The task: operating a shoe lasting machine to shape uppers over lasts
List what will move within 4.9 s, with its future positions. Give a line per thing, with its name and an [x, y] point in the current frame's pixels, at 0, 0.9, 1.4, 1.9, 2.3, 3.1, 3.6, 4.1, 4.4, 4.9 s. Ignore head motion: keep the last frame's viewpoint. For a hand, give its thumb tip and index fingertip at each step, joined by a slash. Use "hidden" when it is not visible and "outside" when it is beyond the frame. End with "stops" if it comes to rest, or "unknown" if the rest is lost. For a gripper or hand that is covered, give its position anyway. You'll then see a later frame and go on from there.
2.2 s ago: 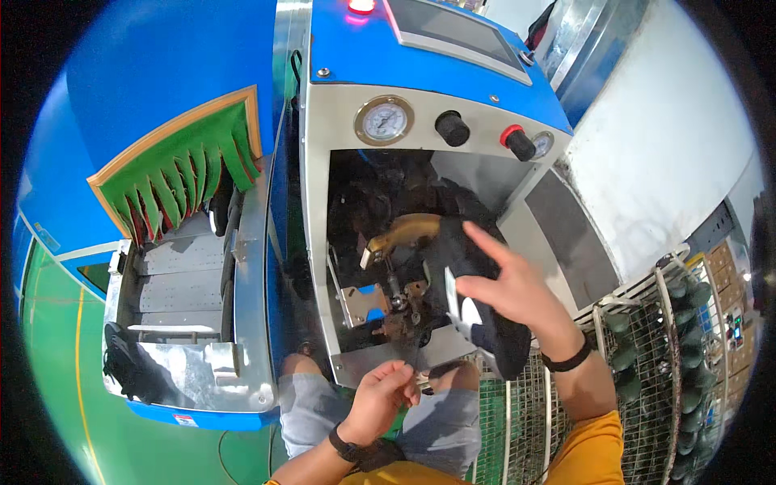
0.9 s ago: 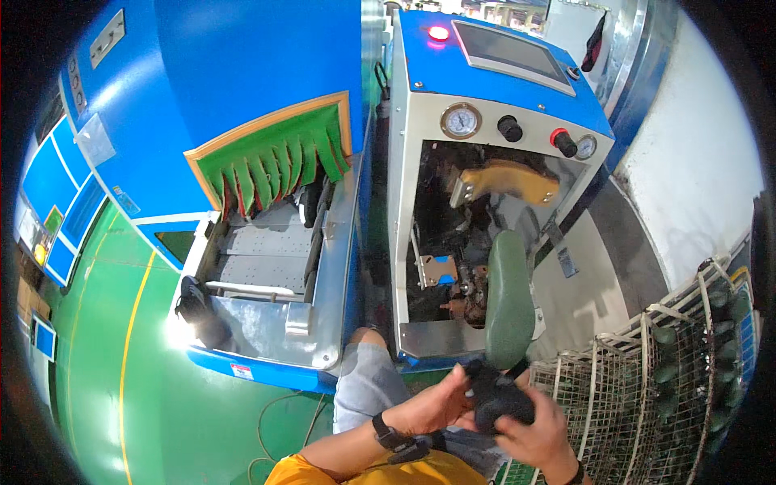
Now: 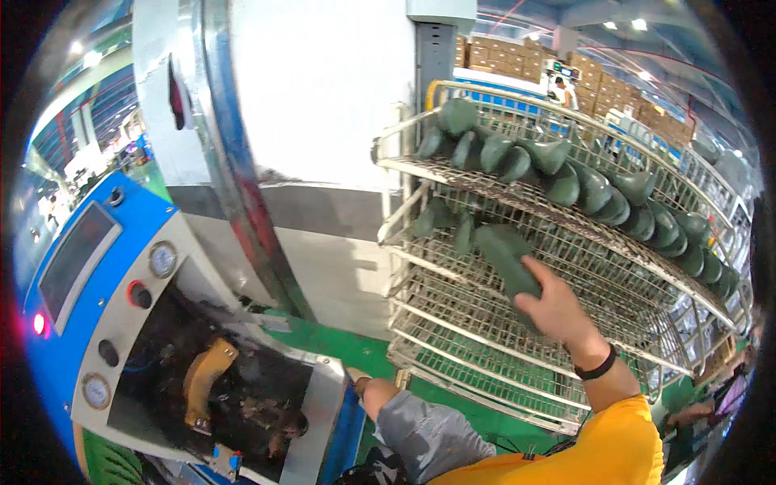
black sneaker with white trim: [378, 468] outside hidden hidden hidden hidden hidden hidden hidden hidden
black sneaker with white trim: [167, 475] [167, 475] [167, 475] [167, 475] [167, 475] outside outside [371, 462] [312, 441] [293, 396]
green shoe last: hidden hidden hidden hidden hidden hidden hidden hidden [275, 461] [251, 427]
right hand: [523, 301]/[525, 263] [438, 310]/[435, 293] [375, 451]/[366, 447] outside [381, 460]/[370, 455] [368, 455]/[359, 448] outside/[296, 460] [372, 464]/[338, 426] [318, 443]/[269, 386] [280, 416]/[235, 355]

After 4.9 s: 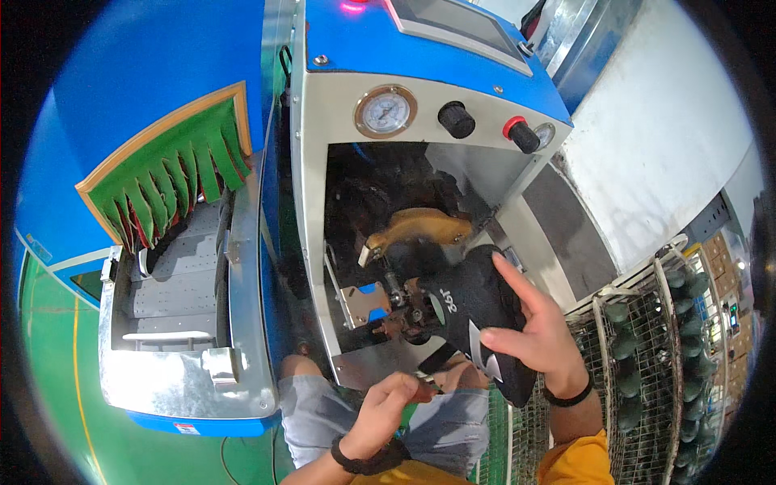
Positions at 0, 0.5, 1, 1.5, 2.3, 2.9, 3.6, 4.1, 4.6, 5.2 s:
black sneaker with white trim: [485, 321] [461, 299] [457, 279] [466, 275] [446, 289] [441, 439] [414, 429] [412, 428] [412, 439] [122, 386]
green shoe last: [438, 308] hidden hidden hidden hidden [457, 310] [494, 275] [631, 438] [629, 432] hidden
left hand: [413, 381]/[421, 394] [414, 410]/[421, 418] [415, 403]/[421, 413] [427, 376]/[422, 362] [474, 247]/[457, 228] [415, 426]/[426, 427] [384, 449]/[375, 444] [380, 443]/[375, 435] [413, 420]/[404, 400] [129, 410]/[116, 401]
right hand: [491, 331]/[502, 252] [433, 288]/[431, 228] [443, 276]/[452, 213] [455, 314]/[509, 254] [435, 327]/[483, 271] [481, 446]/[480, 406] [514, 311]/[486, 279] [612, 458]/[638, 443] [626, 437]/[629, 431] [495, 408]/[494, 399]

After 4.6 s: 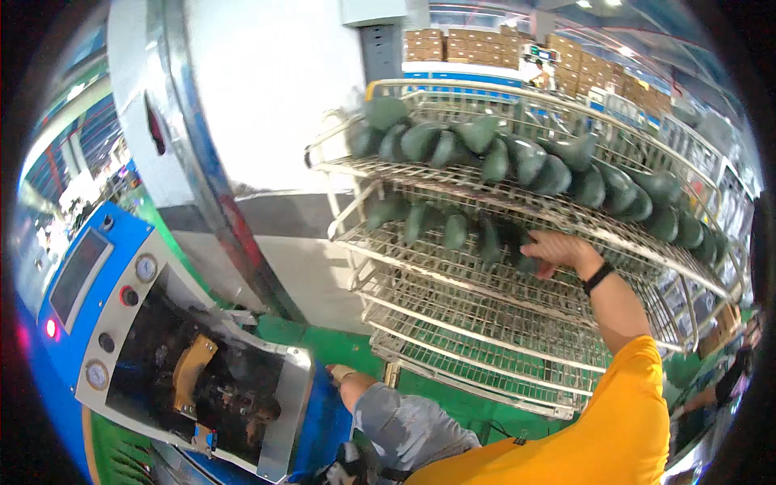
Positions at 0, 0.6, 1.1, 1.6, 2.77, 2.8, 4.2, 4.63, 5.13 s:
black sneaker with white trim: outside outside outside outside [245, 382] [243, 378] [240, 366] [243, 364] [346, 468]
green shoe last: hidden hidden hidden outside [225, 401] [220, 396] hidden hidden [243, 389]
right hand: [524, 255]/[524, 245] [382, 384]/[379, 376] [381, 405]/[375, 402] [298, 476]/[280, 469] [243, 386]/[213, 343] [236, 382]/[207, 339] [228, 383]/[207, 328] [228, 383]/[220, 350] [363, 455]/[323, 427]

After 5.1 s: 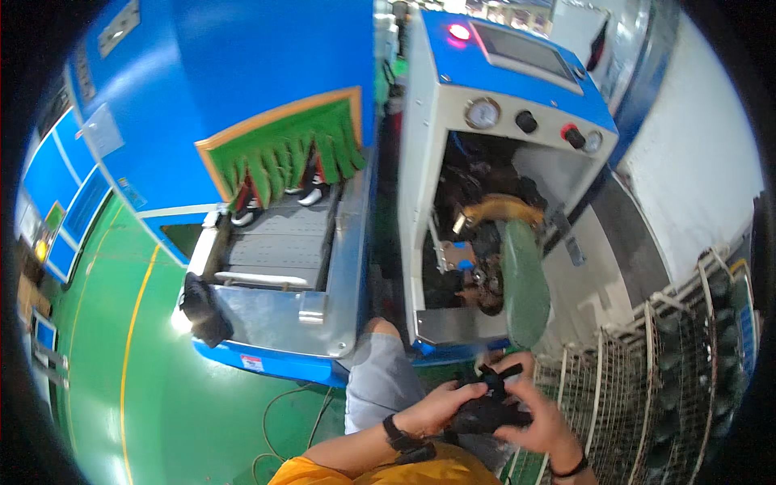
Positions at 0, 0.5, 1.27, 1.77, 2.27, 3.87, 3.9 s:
black sneaker with white trim: [205, 310] [205, 310] [205, 310] [205, 310] [181, 337] hidden hidden
black sneaker with white trim: [487, 406] [459, 381] [499, 418] [291, 283] [209, 326] hidden hidden
green shoe last: [524, 281] [552, 281] outside hidden hidden hidden hidden
black sneaker with white trim: [313, 188] [313, 188] [313, 188] [313, 188] [313, 188] [310, 196] [302, 200]
left hand: [487, 381]/[493, 388] [455, 385]/[445, 373] [452, 441]/[456, 424] [252, 328]/[244, 309] [210, 362]/[199, 358] [308, 209]/[291, 198] [304, 215]/[289, 205]
right hand: [506, 416]/[524, 372] [555, 311]/[556, 281] outside unknown

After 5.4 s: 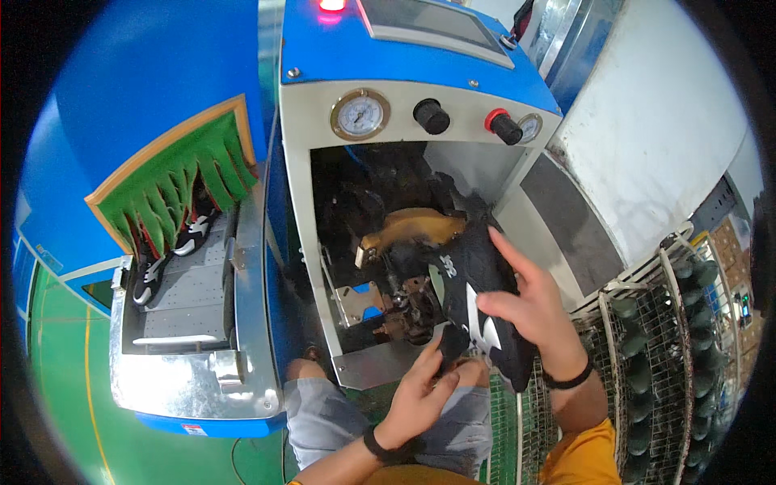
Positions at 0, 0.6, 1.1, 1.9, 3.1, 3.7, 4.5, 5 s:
black sneaker with white trim: [483, 303] [452, 276] [457, 284] [391, 435] hidden [135, 364] [135, 374] [135, 374]
green shoe last: [436, 284] [422, 266] [409, 251] [417, 305] hidden hidden hidden hidden
black sneaker with white trim: [149, 276] [149, 276] [149, 276] [149, 276] [149, 276] [149, 276] [157, 264] [363, 407]
left hand: [453, 374]/[453, 349] [432, 357]/[423, 327] [435, 390]/[444, 379] [388, 443]/[390, 417] [406, 325]/[391, 310] [138, 359]/[122, 344] [165, 276]/[148, 278] [362, 446]/[339, 391]
right hand: [483, 298]/[489, 235] [430, 276]/[438, 214] [448, 324]/[472, 261] [433, 332]/[431, 296] [644, 463]/[654, 457] [487, 412]/[488, 403] [448, 422]/[445, 409] [383, 450]/[380, 360]

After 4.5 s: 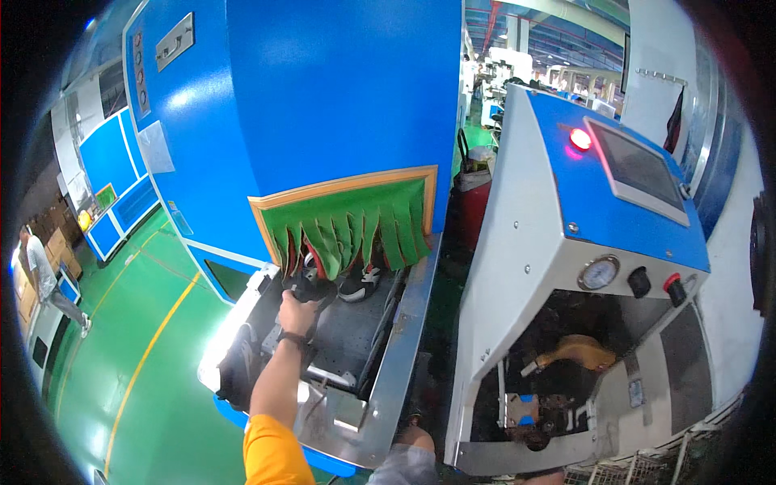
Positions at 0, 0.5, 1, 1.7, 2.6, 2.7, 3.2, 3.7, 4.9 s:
black sneaker with white trim: [310, 289] outside outside [606, 434] [593, 399] [593, 399] outside outside [403, 459]
green shoe last: hidden outside outside [577, 412] [583, 421] [584, 422] [587, 426] [583, 431] hidden
left hand: [315, 302]/[294, 295] outside/[455, 471] outside outside [523, 453]/[527, 459] [524, 459]/[528, 468] outside outside [338, 458]/[336, 440]
right hand: outside outside/[511, 459] outside [611, 436]/[636, 379] [586, 390]/[602, 341] [588, 388]/[608, 339] outside [579, 442]/[574, 417] unknown

